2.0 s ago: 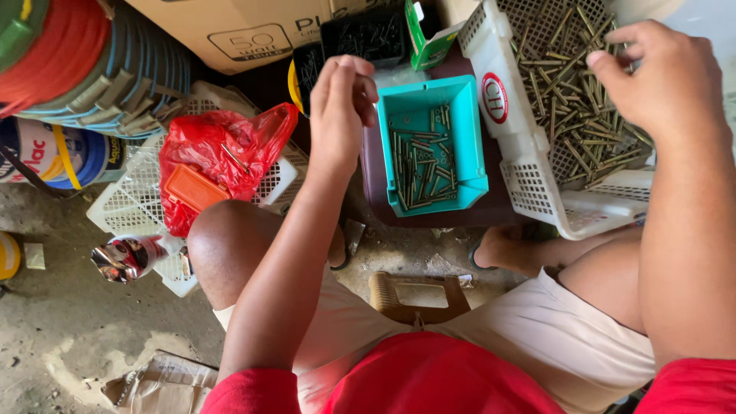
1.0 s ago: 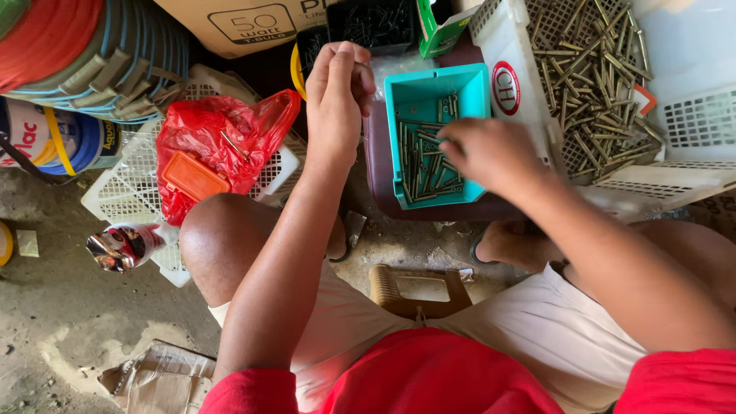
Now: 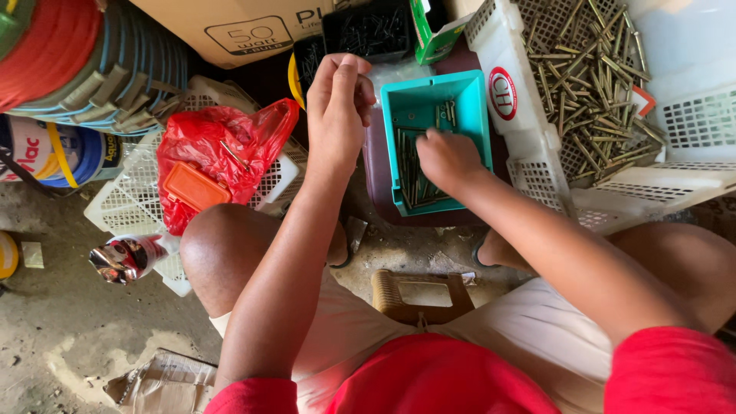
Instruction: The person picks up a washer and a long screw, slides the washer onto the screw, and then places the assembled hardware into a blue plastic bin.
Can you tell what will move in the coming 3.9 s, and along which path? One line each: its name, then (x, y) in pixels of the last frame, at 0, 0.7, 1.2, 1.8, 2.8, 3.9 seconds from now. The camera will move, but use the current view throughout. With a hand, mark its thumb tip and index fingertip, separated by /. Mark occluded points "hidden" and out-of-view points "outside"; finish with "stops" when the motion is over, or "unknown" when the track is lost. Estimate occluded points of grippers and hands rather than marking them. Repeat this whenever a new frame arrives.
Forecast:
left hand: (348, 61)/(367, 76) (354, 63)/(370, 79) (369, 66)/(382, 83) (368, 66)/(380, 82) (375, 70)/(381, 85) (430, 120)/(432, 112)
right hand: (429, 150)/(434, 159) (432, 130)/(432, 135) (428, 183)/(429, 185) (443, 136)/(443, 143) (432, 144)/(435, 138) (441, 118)/(452, 118)

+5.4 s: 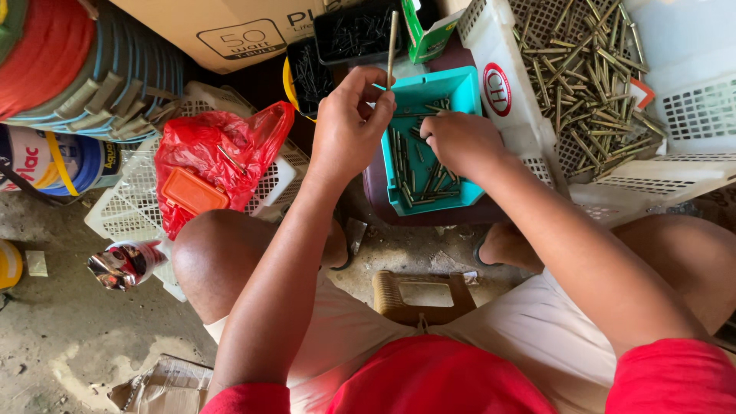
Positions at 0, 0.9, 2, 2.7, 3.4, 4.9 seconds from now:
long brass-colored bolt: (391, 52) (389, 49) (425, 74) (428, 74) (438, 90) (380, 77)
short brass-colored sleeve: hidden (418, 116) (479, 84) (490, 73) (502, 47) hidden
left hand: (392, 95)/(393, 85) (386, 94)/(388, 86) (409, 113)/(411, 105) (411, 114)/(413, 106) (417, 122)/(419, 113) (389, 89)/(396, 85)
right hand: (430, 135)/(427, 137) (421, 125)/(409, 103) (492, 85)/(485, 72) (503, 60)/(502, 60) (521, 31)/(523, 31) (419, 139)/(416, 139)

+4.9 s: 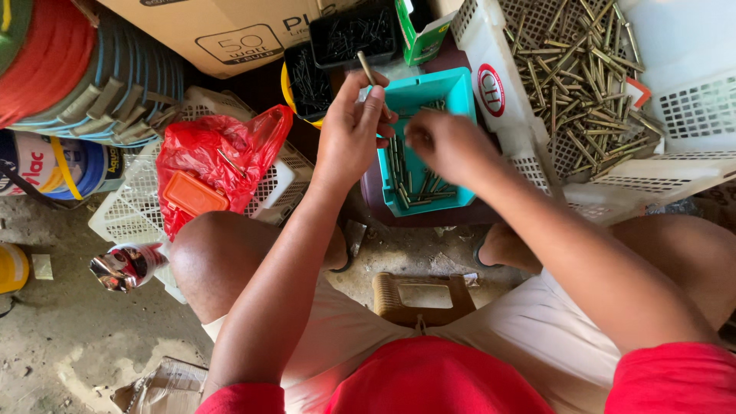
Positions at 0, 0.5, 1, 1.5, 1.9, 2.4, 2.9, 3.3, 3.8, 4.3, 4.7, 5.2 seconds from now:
long brass-colored bolt: (370, 78) (384, 79) (413, 97) (424, 102) (418, 106) (401, 92) (385, 79) (388, 82) (391, 84) (391, 85) (392, 88) (387, 84)
short brass-colored sleeve: hidden hidden (457, 67) (437, 86) (422, 98) (405, 85) (388, 74) (391, 74) (395, 78) (394, 79) (395, 83) (389, 80)
left hand: (379, 90)/(387, 86) (393, 106)/(401, 99) (408, 128)/(416, 118) (413, 129)/(424, 116) (414, 127)/(411, 129) (402, 103)/(406, 106) (379, 96)/(390, 92) (381, 97)/(393, 93) (384, 98)/(394, 93) (384, 97)/(394, 94) (380, 99)/(393, 95) (373, 87)/(390, 103)
right hand: (413, 140)/(410, 140) (414, 179)/(412, 173) (463, 65)/(464, 48) (444, 86)/(446, 70) (425, 102)/(428, 69) (435, 79)/(429, 69) (408, 160)/(411, 151) (410, 161)/(417, 148) (413, 160)/(424, 154) (411, 159)/(416, 153) (408, 159)/(411, 150) (400, 127)/(403, 133)

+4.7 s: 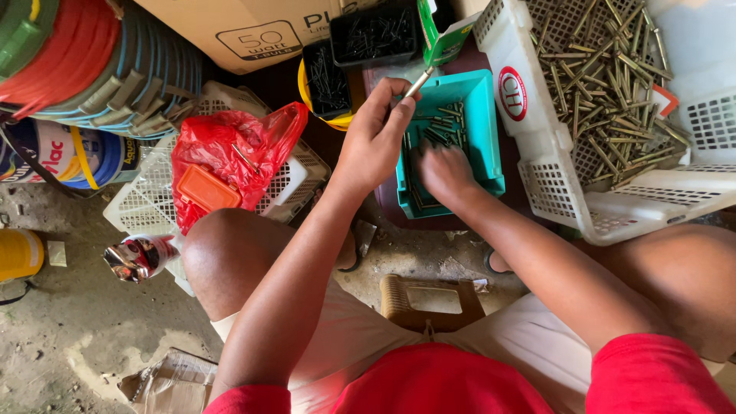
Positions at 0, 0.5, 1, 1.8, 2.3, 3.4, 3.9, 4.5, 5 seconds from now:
long brass-colored bolt: (415, 89) (411, 84) (428, 100) (431, 103) (420, 96) (430, 101) (445, 122) (457, 126) (453, 118)
short brass-colored sleeve: (419, 84) (413, 81) (431, 98) (431, 102) (422, 93) (433, 100) (448, 121) (459, 126) (455, 118)
small metal washer: hidden hidden (444, 91) (440, 96) (431, 87) (441, 95) (457, 119) hidden hidden
small metal nut: hidden hidden hidden hidden hidden (470, 94) (464, 118) hidden hidden
left hand: (403, 99)/(416, 96) (397, 87)/(413, 104) (416, 98)/(421, 123) (417, 100)/(421, 126) (407, 93)/(420, 117) (418, 99)/(414, 127) (435, 115)/(427, 136) (450, 127)/(435, 133) (447, 121)/(432, 125)
right hand: (423, 162)/(427, 152) (419, 129)/(421, 135) (450, 96)/(446, 84) (442, 105)/(438, 79) (446, 153)/(445, 156) (474, 103)/(475, 88) (470, 118)/(469, 110) (473, 101)/(480, 155) (471, 124)/(477, 113)

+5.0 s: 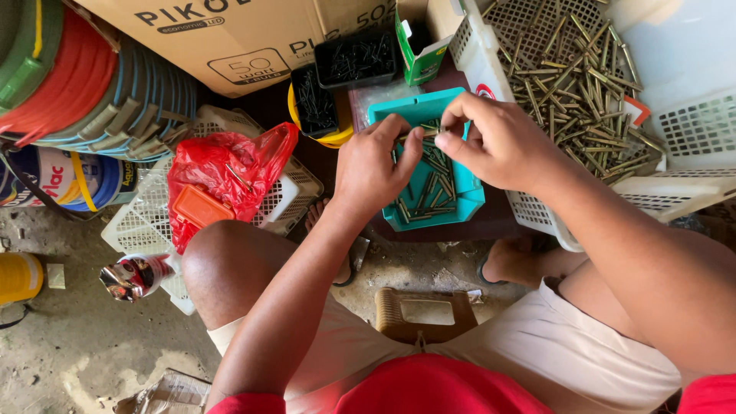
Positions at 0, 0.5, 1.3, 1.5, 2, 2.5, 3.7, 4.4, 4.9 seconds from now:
long brass-colored bolt: (427, 133) (445, 134) (452, 130) (454, 133) (457, 131) (586, 66) hidden hidden hidden
short brass-colored sleeve: (429, 133) (446, 134) (452, 130) (455, 134) (457, 131) (579, 70) hidden hidden hidden
long brass-colored bolt: hidden hidden hidden hidden hidden hidden hidden (423, 111) (400, 97)
left hand: (421, 136)/(409, 140) (437, 133)/(425, 135) (445, 128)/(431, 133) (451, 134)/(436, 135) (451, 131)/(440, 133) (420, 105)/(416, 91) (392, 115)/(388, 102) (415, 146)/(414, 147) (392, 127)/(397, 125)
right hand: (443, 138)/(449, 128) (456, 126)/(473, 159) (463, 118)/(475, 137) (468, 113)/(481, 148) (464, 111)/(476, 143) (592, 52)/(612, 49) (421, 201)/(430, 212) (424, 109)/(422, 115) (418, 111)/(414, 115)

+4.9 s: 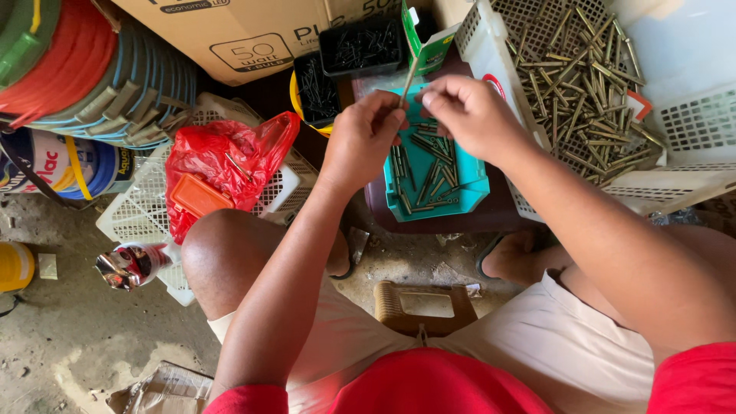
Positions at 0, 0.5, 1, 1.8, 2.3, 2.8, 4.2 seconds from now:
long brass-colored bolt: (408, 83) (402, 78) (399, 77) (404, 78) (411, 83) (420, 92) (438, 111)
left hand: (400, 114)/(404, 112) (394, 109)/(401, 99) (391, 110)/(398, 100) (395, 110)/(401, 106) (401, 113)/(406, 109) (407, 119)/(410, 111) (418, 130)/(428, 107)
right hand: (426, 99)/(421, 103) (433, 174)/(440, 185) (431, 170)/(436, 179) (463, 104)/(447, 75) (463, 108)/(457, 72) (467, 90)/(465, 74) (439, 118)/(433, 105)

